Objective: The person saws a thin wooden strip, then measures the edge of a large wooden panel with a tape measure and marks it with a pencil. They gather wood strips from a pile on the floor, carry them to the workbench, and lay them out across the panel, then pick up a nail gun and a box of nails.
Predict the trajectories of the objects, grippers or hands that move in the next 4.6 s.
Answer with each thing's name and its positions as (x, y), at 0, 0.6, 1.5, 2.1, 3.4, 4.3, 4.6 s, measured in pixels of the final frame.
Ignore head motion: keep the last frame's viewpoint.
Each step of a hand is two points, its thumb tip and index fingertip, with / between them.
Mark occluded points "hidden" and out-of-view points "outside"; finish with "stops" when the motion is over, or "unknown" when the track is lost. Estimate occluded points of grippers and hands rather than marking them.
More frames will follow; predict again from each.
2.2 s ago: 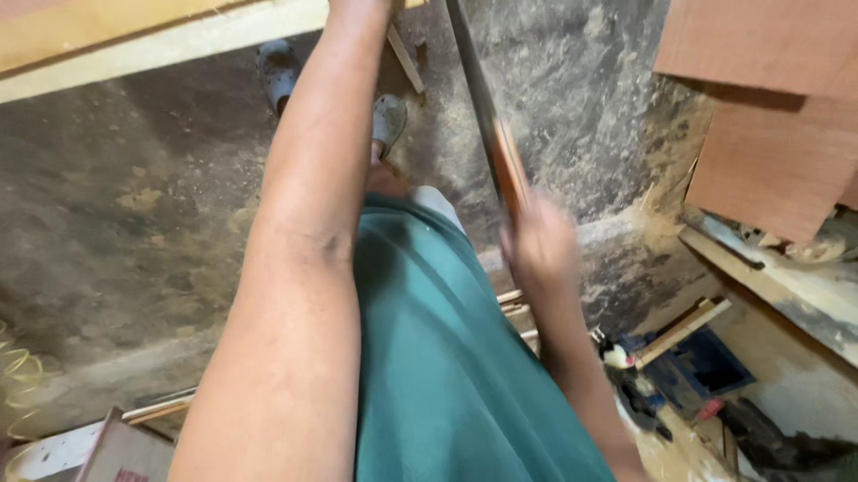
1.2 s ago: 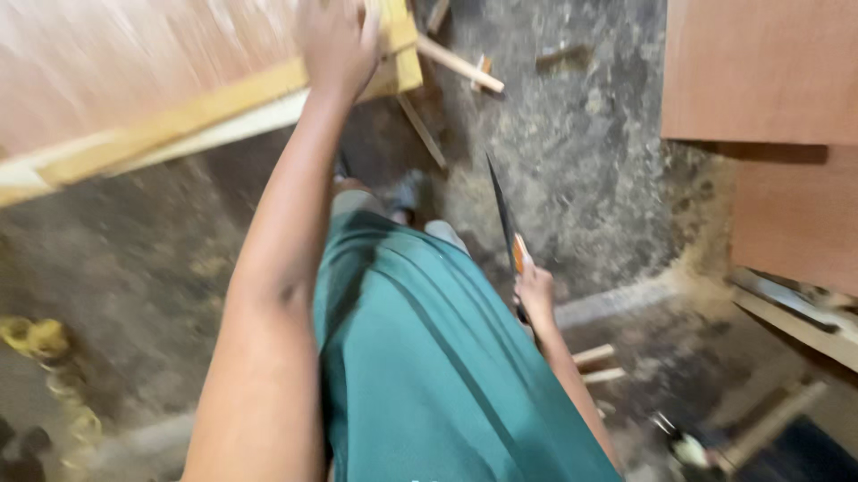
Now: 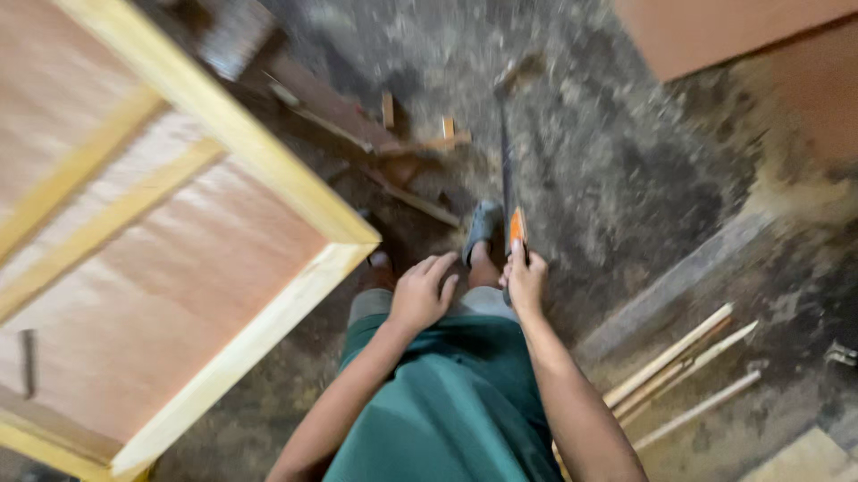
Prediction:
hand saw with orange handle: (511, 194) (521, 175) (525, 168) (512, 170) (571, 144) (525, 152) (521, 171)
pale wooden strip offcut: (422, 205) (418, 203) (446, 141) (356, 211) hidden (224, 171) (224, 171)
orange-brown wooden strip offcut: (425, 145) (425, 145) (459, 122) (403, 231) hidden (223, 196) (223, 196)
short wooden block: (448, 130) (448, 130) (448, 130) (448, 130) (448, 130) (452, 163) (405, 258)
small pale wooden block: (387, 110) (387, 110) hidden hidden hidden (439, 167) (397, 249)
left hand: (451, 272)/(450, 249) (423, 186)/(401, 203) (459, 117)/(442, 91) (387, 211)/(391, 195) unknown
right hand: (516, 235)/(508, 254) (523, 211)/(523, 221) (531, 205)/(530, 216) (518, 204)/(517, 215) (560, 155)/(553, 169) (534, 179)/(529, 194) (541, 203)/(542, 219)

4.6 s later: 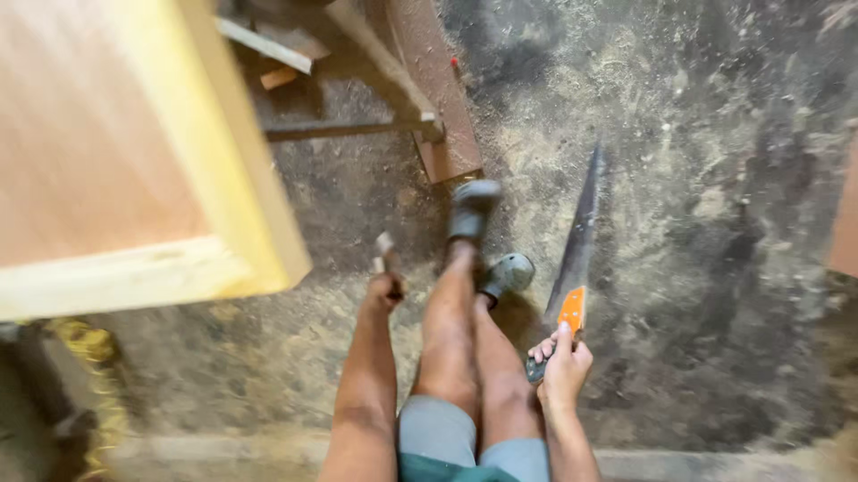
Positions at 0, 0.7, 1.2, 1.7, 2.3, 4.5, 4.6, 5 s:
hand saw with orange handle: (576, 261) (517, 343) (167, 308) (4, 279) outside stops
left hand: (403, 257)/(402, 266) (375, 295)/(376, 286) (278, 330)/(286, 323) (313, 340)/(315, 336) (264, 342)/(254, 326) (127, 428)/(132, 417) (115, 438)/(119, 428) outside/(84, 475)
right hand: (569, 318)/(557, 335) (530, 353)/(526, 350) (370, 350)/(379, 330) (267, 242)/(268, 216) (7, 109)/outside unknown

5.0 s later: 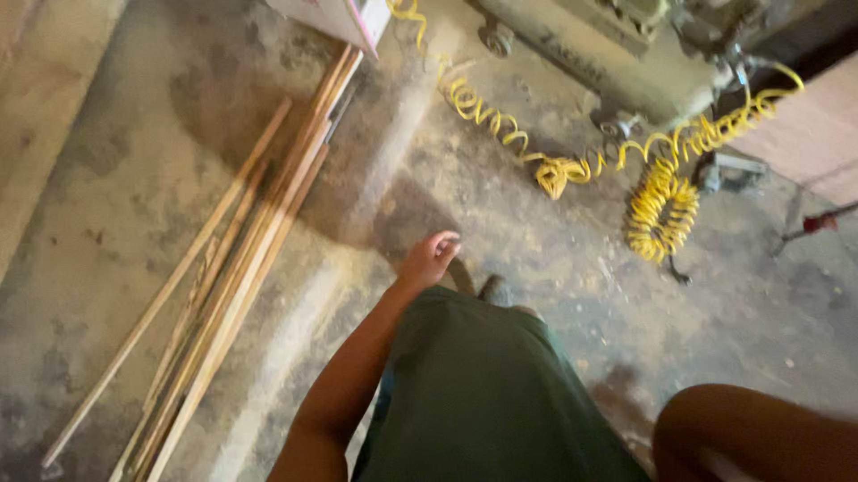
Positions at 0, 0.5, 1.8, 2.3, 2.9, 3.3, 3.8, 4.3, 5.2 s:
black pencil: hidden hidden hidden hidden (665, 424) (729, 428) (727, 481) outside outside
yellow and black tape measure: hidden outside (520, 158) (576, 312) (640, 392) (693, 400) outside (699, 471) outside
left hand: (459, 244)/(456, 233) (348, 1)/outside (551, 148)/(540, 185) (601, 304)/(560, 317) (615, 367)/(613, 376) (662, 383)/(664, 375) outside outside outside
right hand: (769, 433)/(753, 418) (558, 54)/(559, 56) (523, 161)/(543, 165) (567, 289)/(583, 314) (633, 368)/(635, 386) (690, 375)/(679, 385) (697, 442)/(674, 436) (703, 472)/(677, 460) outside

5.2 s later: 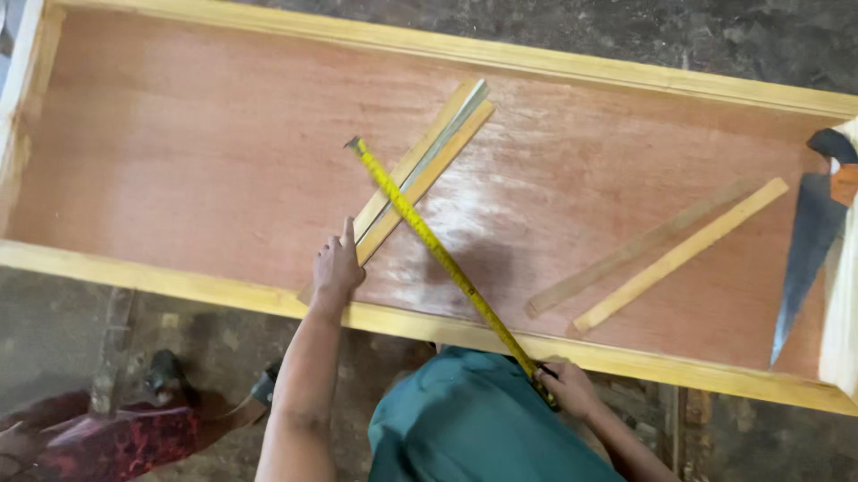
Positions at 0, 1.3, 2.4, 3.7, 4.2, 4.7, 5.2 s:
black pencil: (544, 368) (448, 321) (494, 336) (512, 313) (370, 333) (374, 332) (389, 329)
yellow and black tape measure: (547, 387) (435, 335) (498, 351) (519, 342) (529, 328) (551, 329) (555, 343)
bunch of wooden strips: (409, 181) (338, 240) stops
left hand: (356, 265)/(343, 213) (145, 259)/(161, 258) (338, 316)/(332, 303) (510, 309)/(506, 306) (376, 322)/(381, 319) (396, 321)/(394, 316) (406, 325)/(405, 319)
right hand: (539, 372)/(543, 378) (442, 330)/(458, 332) (492, 348)/(496, 333) (513, 337)/(523, 331) (521, 330)/(526, 327) (537, 330)/(545, 328) (541, 334)/(549, 330)

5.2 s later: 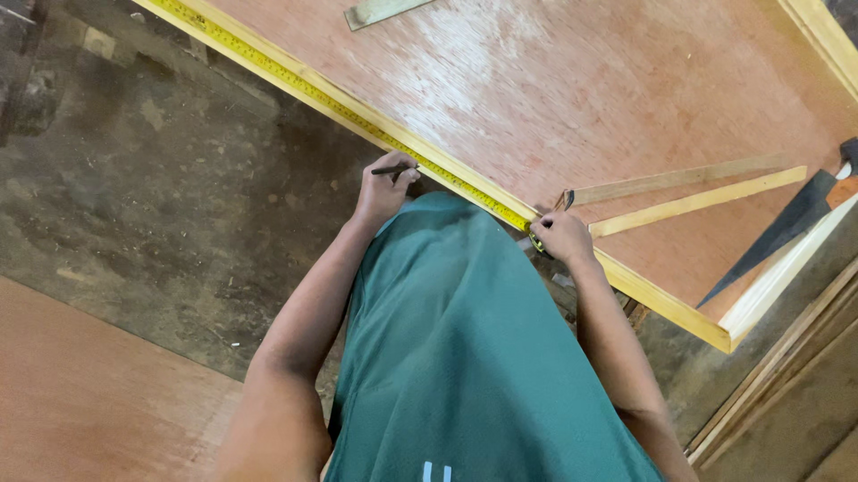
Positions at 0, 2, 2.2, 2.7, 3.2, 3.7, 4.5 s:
black pencil: (393, 169) hidden hidden (483, 200) (425, 194) (442, 208) (472, 233)
yellow and black tape measure: (539, 238) (440, 216) (460, 215) (441, 222) (422, 215) (416, 190) (439, 229)
left hand: (413, 171)/(414, 164) (336, 66)/(339, 59) (444, 142)/(447, 142) (476, 216)/(462, 223) (420, 218)/(407, 214) (424, 195)/(416, 195) (461, 244)/(459, 234)
right hand: (531, 226)/(537, 226) (440, 215)/(438, 213) (460, 213)/(460, 205) (552, 247)/(537, 237) (551, 266)/(536, 259) (569, 250)/(553, 241) (484, 246)/(489, 237)

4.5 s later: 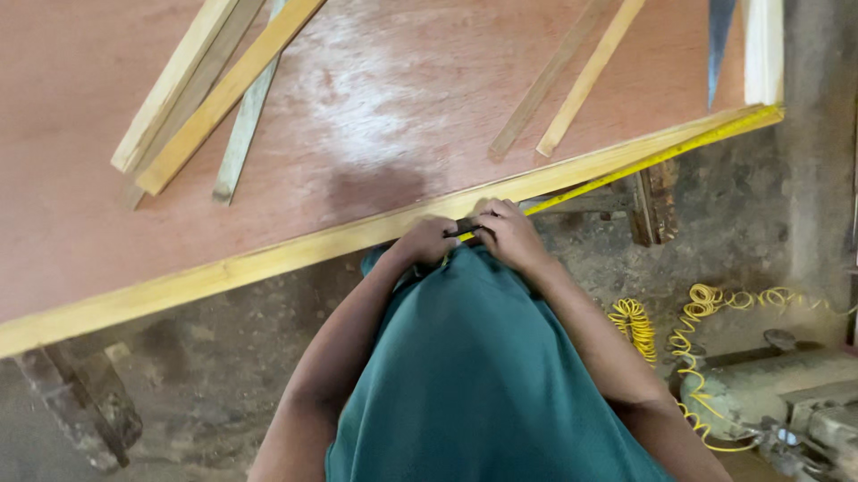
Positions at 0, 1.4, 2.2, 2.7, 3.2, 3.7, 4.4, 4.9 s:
black pencil: (463, 228) (487, 182) (418, 231) (418, 236) (418, 238) (425, 233) hidden hidden
yellow and black tape measure: (436, 249) (318, 288) (341, 269) (346, 262) (343, 264) (340, 264) (334, 273) (393, 256)
left hand: (463, 243)/(455, 234) (347, 270)/(342, 270) (354, 248)/(342, 240) (347, 237)/(349, 233) (349, 242)/(348, 237) (351, 243)/(347, 235) (347, 267)/(343, 270) (406, 250)/(402, 251)
right hand: (479, 231)/(477, 221) (511, 176)/(492, 179) (405, 232)/(406, 229) (406, 238)/(407, 231) (407, 240)/(409, 235) (416, 236)/(415, 230) outside unknown

